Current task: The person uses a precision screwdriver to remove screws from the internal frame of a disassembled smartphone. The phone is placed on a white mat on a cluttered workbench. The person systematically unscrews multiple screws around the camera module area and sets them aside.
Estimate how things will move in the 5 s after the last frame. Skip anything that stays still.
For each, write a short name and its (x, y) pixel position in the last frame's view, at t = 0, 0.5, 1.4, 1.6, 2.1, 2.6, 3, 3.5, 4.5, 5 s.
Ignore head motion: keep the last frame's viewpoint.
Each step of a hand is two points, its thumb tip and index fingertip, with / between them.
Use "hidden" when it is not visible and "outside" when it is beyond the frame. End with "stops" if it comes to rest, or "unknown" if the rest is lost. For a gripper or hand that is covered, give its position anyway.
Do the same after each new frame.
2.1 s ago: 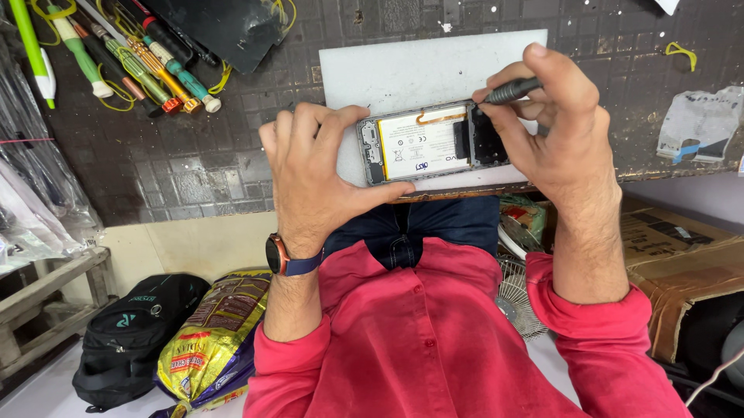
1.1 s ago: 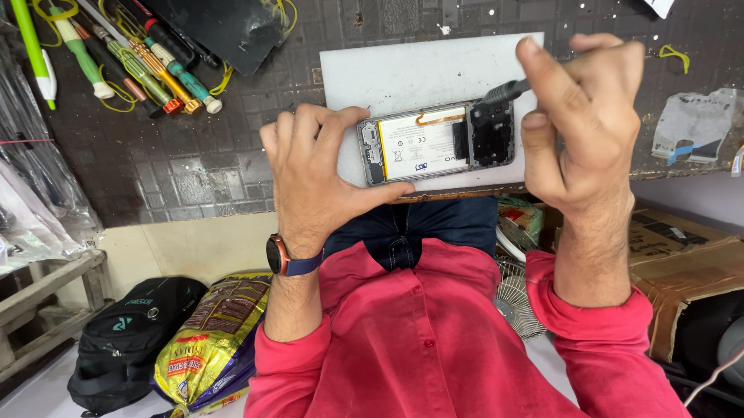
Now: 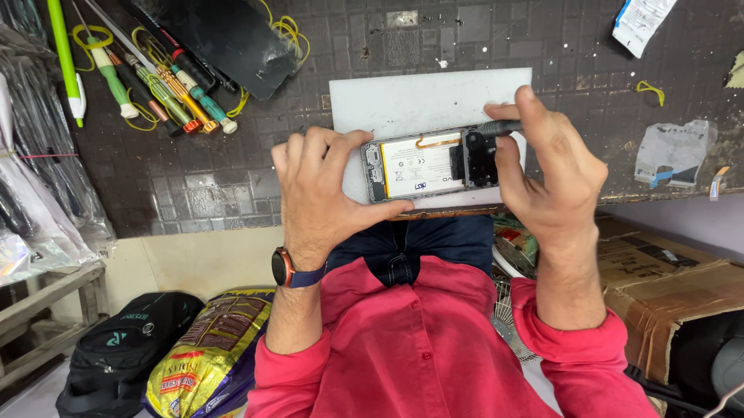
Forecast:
dark grey precision screwdriver: (500, 128) (497, 131) (483, 135) (485, 134) (489, 129) (493, 125) (495, 131) (493, 125) (527, 152) (512, 155)
left hand: (410, 206)/(365, 139) (410, 206)/(365, 138) (411, 109)/(391, 65) (430, 15)/outside (426, 6)/(407, 10) (403, 45)/(402, 66) (391, 126)/(416, 154) (412, 142)/(424, 146) (401, 143)/(419, 175) (417, 146)/(429, 173)
right hand: (502, 137)/(523, 90) (495, 139)/(520, 102) (486, 141)/(503, 117) (478, 138)/(497, 113) (475, 133)/(494, 104) (490, 133)/(507, 95) (494, 140)/(514, 106) (486, 139)/(501, 105) (482, 159)/(602, 120) (466, 163)/(571, 126)

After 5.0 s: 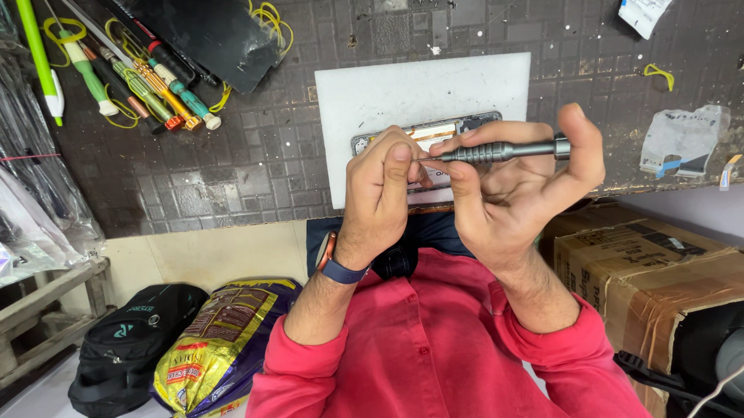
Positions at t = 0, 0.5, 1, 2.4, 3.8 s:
dark grey precision screwdriver: (502, 151) (502, 152) (520, 143) (514, 111) (512, 116)
left hand: (402, 142)/(418, 169) (410, 145)/(417, 172) (401, 147)/(435, 159) (427, 158)/(450, 129) (427, 195)/(414, 117)
right hand: (455, 159)/(565, 120) (451, 157)/(558, 114) (476, 153)/(603, 101) (513, 148)/(552, 97) (530, 129)/(542, 96)

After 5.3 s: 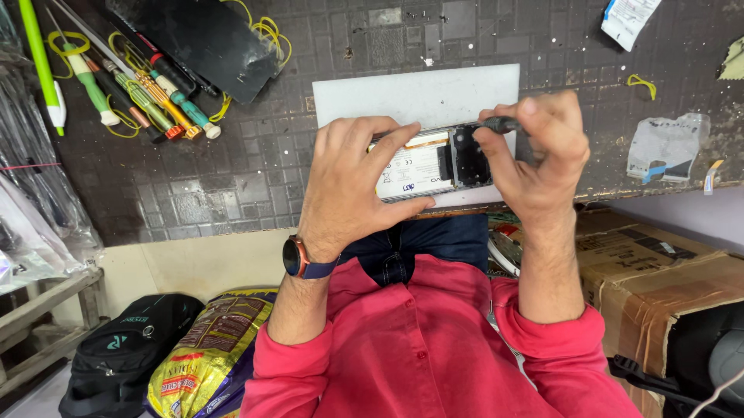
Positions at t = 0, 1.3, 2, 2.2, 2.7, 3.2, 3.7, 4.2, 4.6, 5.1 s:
dark grey precision screwdriver: (501, 124) (524, 126) (533, 121) (556, 113) (590, 96) (581, 190) (576, 199) (571, 208) (574, 207) (603, 147)
left hand: (425, 202)/(412, 128) (427, 5)/outside outside (406, 13)/(401, 24) (375, 116)/(398, 152) (438, 164)/(450, 202) (450, 184)/(471, 205) (458, 181)/(470, 199) (462, 183)/(474, 201) (414, 172)/(409, 147)
right hand: (475, 126)/(524, 103) (497, 128)/(560, 113) (509, 124)/(581, 97) (530, 111)/(622, 83) (561, 100)/(665, 73) (535, 199)/(685, 181) (520, 203)/(678, 198) (514, 200)/(668, 213) (511, 201)/(679, 207) (556, 161)/(683, 146)

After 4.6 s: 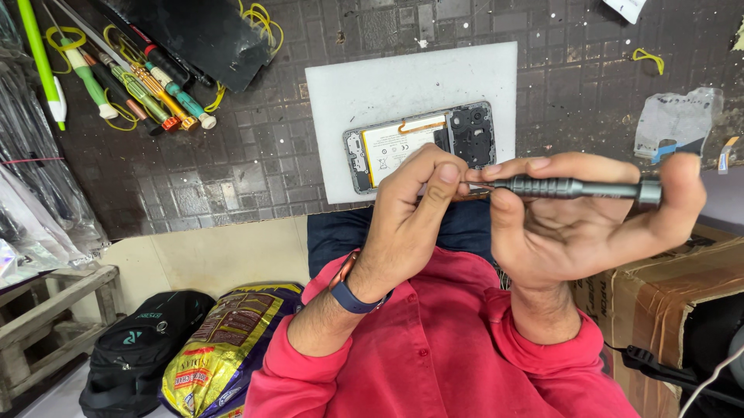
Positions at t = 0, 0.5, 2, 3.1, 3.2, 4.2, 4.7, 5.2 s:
dark grey precision screwdriver: (567, 188) (603, 124) (544, 158) (530, 168) (527, 170) (519, 164) (520, 165) (528, 163)
left hand: (450, 166)/(465, 186) (400, 157)/(395, 131) (413, 189)/(391, 111) (416, 186)/(392, 110) (416, 186)/(392, 110) (409, 191)/(386, 112) stops
right hand: (503, 184)/(679, 185) (552, 141)/(691, 120) (535, 178)/(609, 149) (517, 188)/(574, 171) (513, 188)/(569, 174) (496, 172)/(543, 149) (508, 180)/(551, 157) (507, 172)/(563, 151)

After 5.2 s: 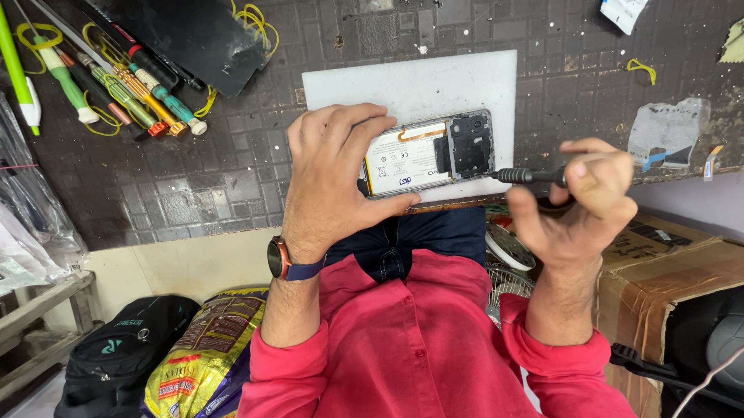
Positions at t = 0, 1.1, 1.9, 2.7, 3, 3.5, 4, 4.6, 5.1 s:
dark grey precision screwdriver: (531, 176) (513, 179) (511, 191) (551, 173) (560, 157) (563, 154) (562, 151) (564, 152) (568, 154)
left hand: (412, 201)/(389, 122) (413, 198)/(398, 91) (411, 193)/(398, 117) (416, 153)/(390, 81) (400, 80)/(384, 14) (404, 4)/outside outside (394, 13)/(379, 7) outside
right hand: (509, 184)/(569, 167) (500, 176)/(547, 172) (493, 191)/(551, 188) (522, 172)/(608, 168) (534, 154)/(612, 142) (537, 153)/(614, 138) (538, 153)/(615, 135) (540, 152)/(615, 135) (546, 153)/(624, 133)

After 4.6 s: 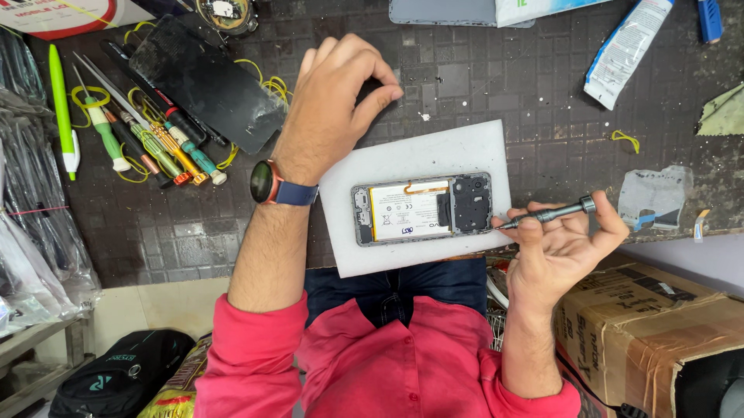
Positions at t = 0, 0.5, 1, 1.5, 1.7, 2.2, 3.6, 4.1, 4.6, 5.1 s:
dark grey precision screwdriver: (550, 214) (554, 215) (557, 214) (562, 219) (561, 217) (571, 262) (539, 268) (558, 221) (549, 229) (554, 240)
left hand: (399, 93)/(387, 87) (359, 64)/(361, 69) (344, 190)/(364, 217) (368, 222)/(395, 236) (381, 228)/(411, 243) (402, 242)/(417, 263) (400, 256)/(440, 265) (401, 234)/(377, 189) (413, 272)/(400, 177) (412, 261)/(403, 173)
right hand: (528, 212)/(595, 200) (534, 214)/(603, 199) (547, 217)/(616, 202) (552, 218)/(621, 207) (552, 218)/(620, 206) (529, 257)/(659, 266) (493, 268)/(639, 261) (519, 217)/(639, 239) (514, 222)/(609, 236) (516, 233)/(616, 246)

